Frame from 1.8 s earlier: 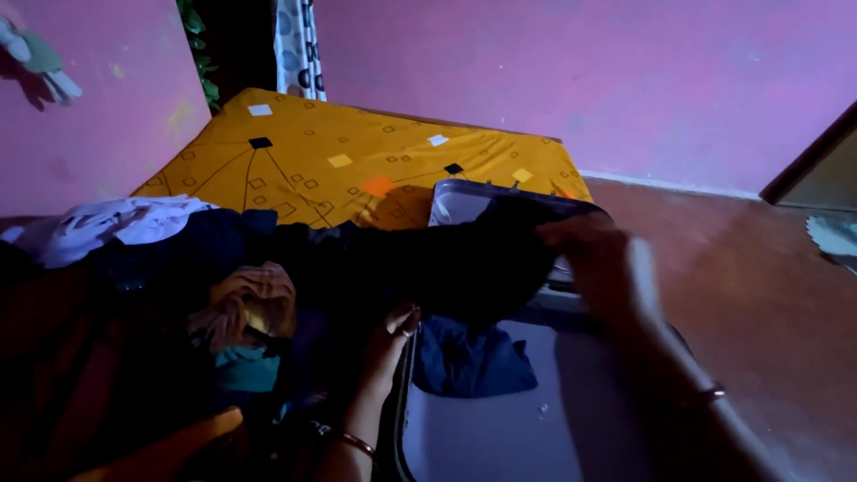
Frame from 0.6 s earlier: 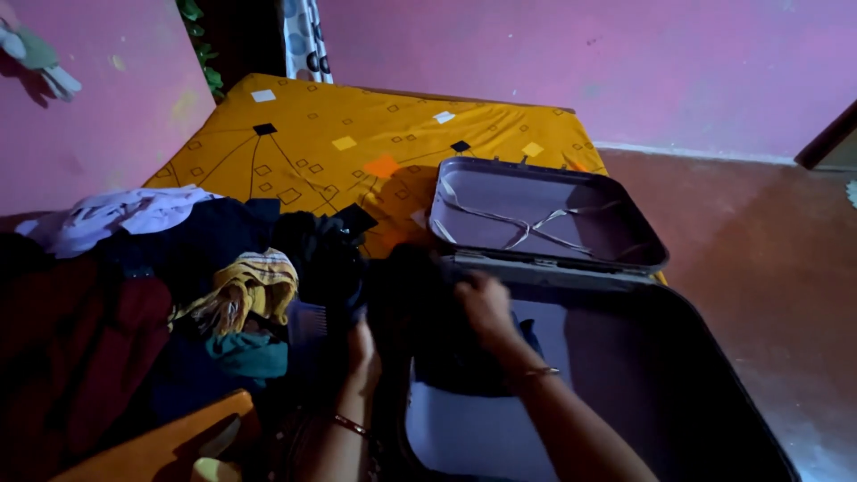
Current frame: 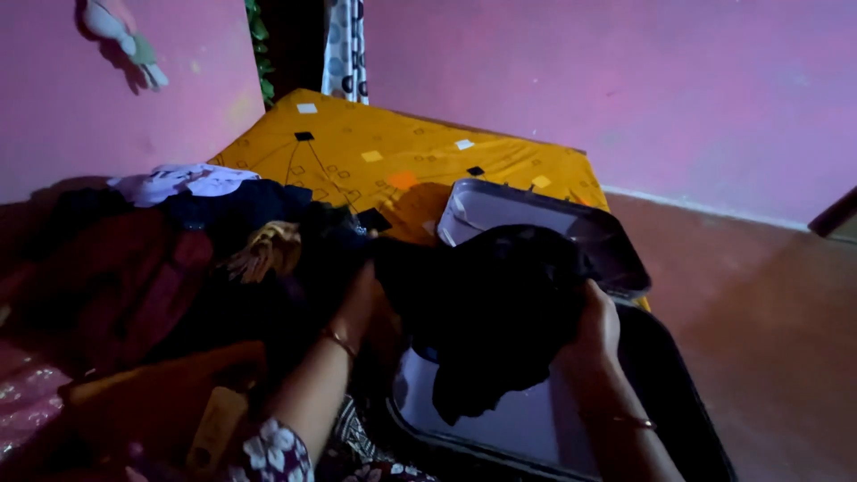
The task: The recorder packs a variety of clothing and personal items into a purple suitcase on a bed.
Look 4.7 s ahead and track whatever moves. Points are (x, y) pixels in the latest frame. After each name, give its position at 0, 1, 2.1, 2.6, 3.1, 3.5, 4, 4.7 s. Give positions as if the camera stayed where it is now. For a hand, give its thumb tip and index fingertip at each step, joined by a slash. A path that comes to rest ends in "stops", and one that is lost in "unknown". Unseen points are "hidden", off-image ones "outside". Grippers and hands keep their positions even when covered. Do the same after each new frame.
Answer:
black trousers: (489, 308) (425, 309) (485, 247) (461, 372) (457, 374) (436, 360) (449, 362) (546, 382)
left hand: (376, 255)/(382, 279) (436, 216)/(432, 202) (328, 170)/(350, 144) (366, 309)/(379, 291) (379, 312)/(389, 288) (361, 326)/(386, 289) (380, 304)/(388, 270) (438, 316)/(446, 281)
right hand: (573, 276)/(553, 270) (471, 289)/(493, 229) (667, 176)/(647, 175) (565, 347)/(576, 342) (431, 335)/(432, 298) (429, 330)/(442, 312) (485, 316)/(481, 314) (624, 335)/(621, 322)

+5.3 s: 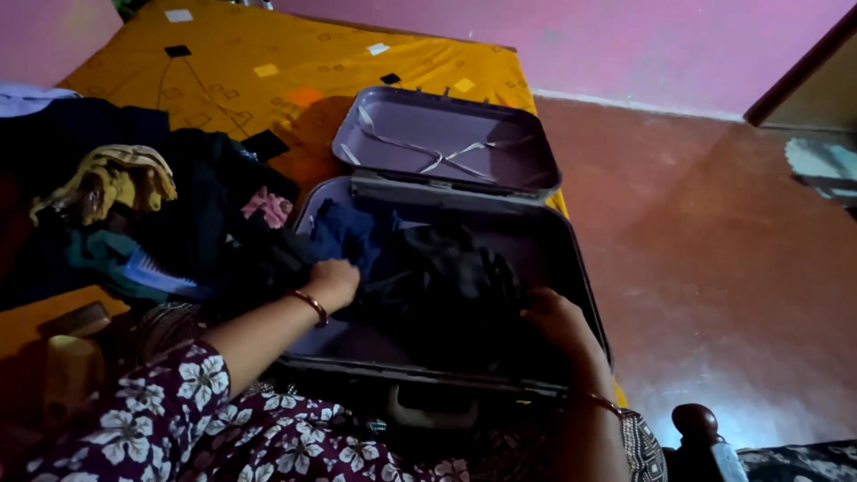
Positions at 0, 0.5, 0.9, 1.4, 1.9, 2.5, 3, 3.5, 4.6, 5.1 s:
black trousers: (435, 295) (437, 285) (476, 286) (461, 288) (487, 300) (460, 295) (480, 301) (444, 291) (458, 298) (492, 310)
left hand: (349, 282)/(349, 281) (440, 242)/(431, 204) (422, 289)/(422, 275) (466, 271)/(490, 257) (481, 263)/(481, 266) (473, 250)/(469, 217) (450, 258)/(457, 269) (452, 225)/(456, 234) (443, 228)/(461, 239) (449, 272)/(441, 250)
right hand: (522, 316)/(530, 295) (470, 341)/(473, 316) (539, 278)/(566, 261) (503, 275)/(496, 267) (555, 265)/(529, 269) (502, 275)/(503, 273) (583, 278)/(581, 271) (519, 296)/(514, 279) (509, 269)/(517, 263) (573, 278)/(558, 267)

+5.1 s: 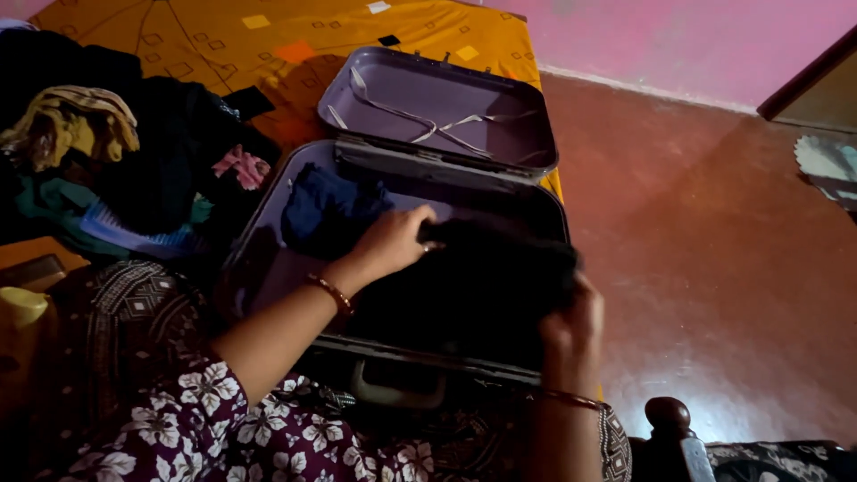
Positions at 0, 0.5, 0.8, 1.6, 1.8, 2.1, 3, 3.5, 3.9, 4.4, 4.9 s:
black trousers: (482, 288) (481, 308) (482, 302) (422, 297) (403, 293) (377, 289) (405, 282) (367, 307) (364, 302) (340, 312) (356, 316)
left hand: (443, 246)/(437, 222) (498, 295)/(482, 268) (479, 254)/(471, 243) (390, 239)/(386, 239) (364, 242)/(377, 241) (356, 254)/(370, 245) (341, 249)/(358, 249) (334, 245)/(356, 247) (313, 241)/(343, 245) (340, 294)/(336, 275) (320, 244)/(340, 245)
right hand: (567, 263)/(554, 250) (547, 255)/(525, 246) (502, 278)/(537, 245) (482, 250)/(458, 248) (445, 230)/(434, 243) (370, 213)/(405, 201) (488, 245)/(477, 242) (370, 284)/(393, 290) (430, 254)/(398, 257) (342, 262)/(345, 258) (371, 289)/(395, 272)

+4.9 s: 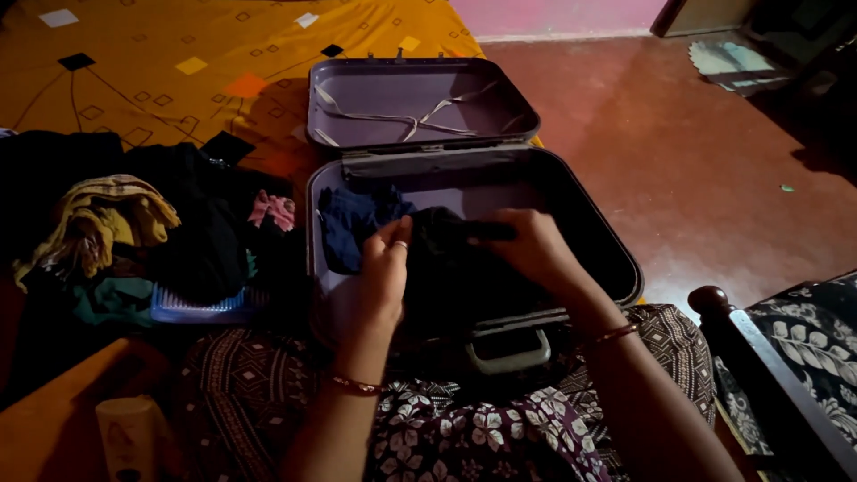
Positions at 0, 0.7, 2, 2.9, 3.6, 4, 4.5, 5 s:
black trousers: (462, 274) (466, 266) (455, 263) (442, 260) (438, 282) (456, 285) (450, 279) (454, 288)
left hand: (405, 220)/(415, 219) (458, 238)/(445, 215) (404, 235)/(406, 230) (358, 231)/(361, 229) (340, 237)/(354, 238) (383, 249)/(408, 243) (413, 240)/(386, 233) (418, 245)/(420, 255)
right hand: (474, 242)/(484, 223) (458, 248)/(471, 225) (463, 278)/(468, 270) (546, 216)/(527, 197) (498, 242)/(501, 245) (435, 287)/(441, 263) (499, 215)/(472, 224) (480, 243)/(480, 237)

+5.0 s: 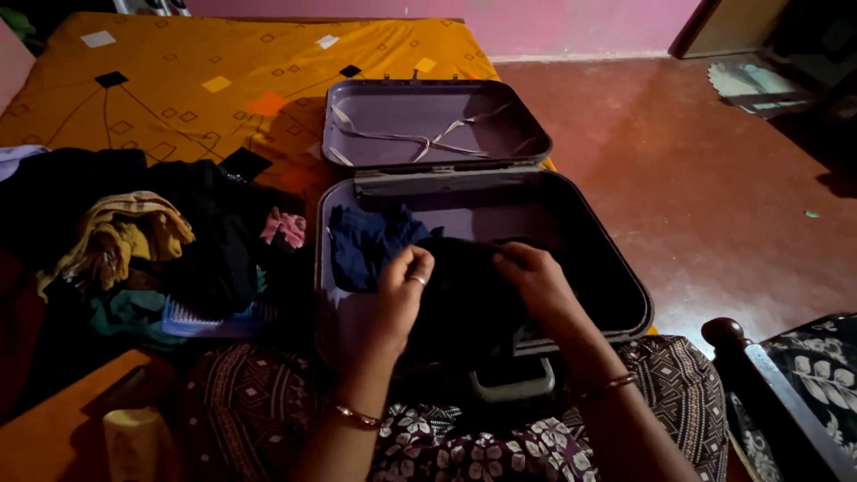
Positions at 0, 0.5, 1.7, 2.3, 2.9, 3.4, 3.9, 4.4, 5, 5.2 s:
black trousers: (469, 301) (474, 296) (473, 285) (469, 262) (421, 279) (450, 272) (428, 264) (450, 265) (429, 269) (414, 259)
left hand: (434, 258)/(435, 267) (422, 265)/(425, 269) (443, 290)/(424, 253) (422, 255)/(426, 256) (442, 287)/(435, 254) (374, 253)/(382, 230) (386, 209)/(361, 169) (432, 234)/(432, 234) (428, 266)/(421, 202) (406, 290)/(390, 251)
right hand: (495, 257)/(495, 252) (538, 232)/(498, 239) (534, 230)/(507, 235) (507, 236)/(529, 184) (516, 301)/(509, 286) (556, 221)/(553, 211) (520, 292)/(527, 266) (553, 224)/(548, 224) (520, 248)/(538, 219) (482, 281)/(495, 248)

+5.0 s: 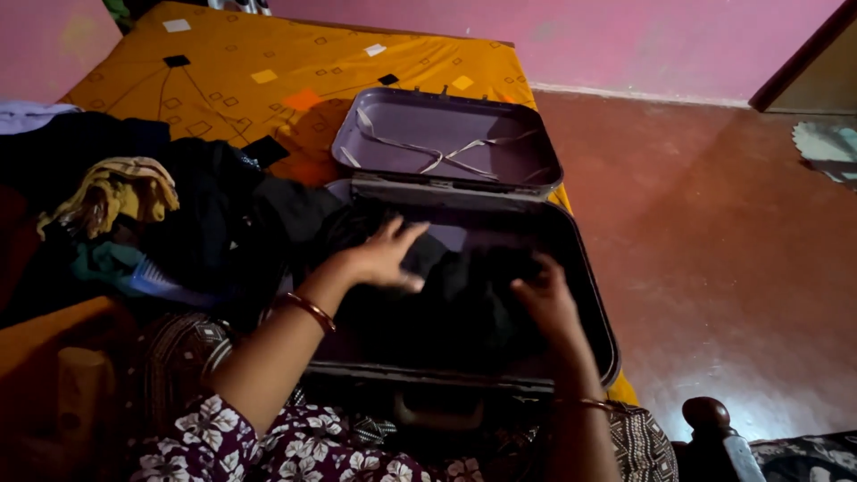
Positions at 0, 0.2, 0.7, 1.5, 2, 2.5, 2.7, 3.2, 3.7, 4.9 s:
black trousers: (422, 288) (414, 276) (432, 281) (452, 284) (427, 286) (441, 274) (419, 302) (428, 288) (411, 269) (370, 248)
left hand: (419, 285)/(424, 221) (402, 305)/(395, 265) (468, 290)/(484, 264) (424, 224)/(427, 218) (407, 210)/(415, 200) (367, 200)/(368, 195) (404, 231)/(404, 225) (442, 278)/(439, 235) (458, 288)/(458, 277) (433, 92)/(435, 85)
right hand: (518, 282)/(544, 255) (476, 309)/(496, 278) (541, 287)/(526, 285) (579, 272)/(573, 263) (494, 308)/(505, 281) (576, 273)/(577, 275) (539, 294)/(535, 290) (511, 316)/(532, 275) (471, 316)/(465, 286) (447, 134)/(454, 114)

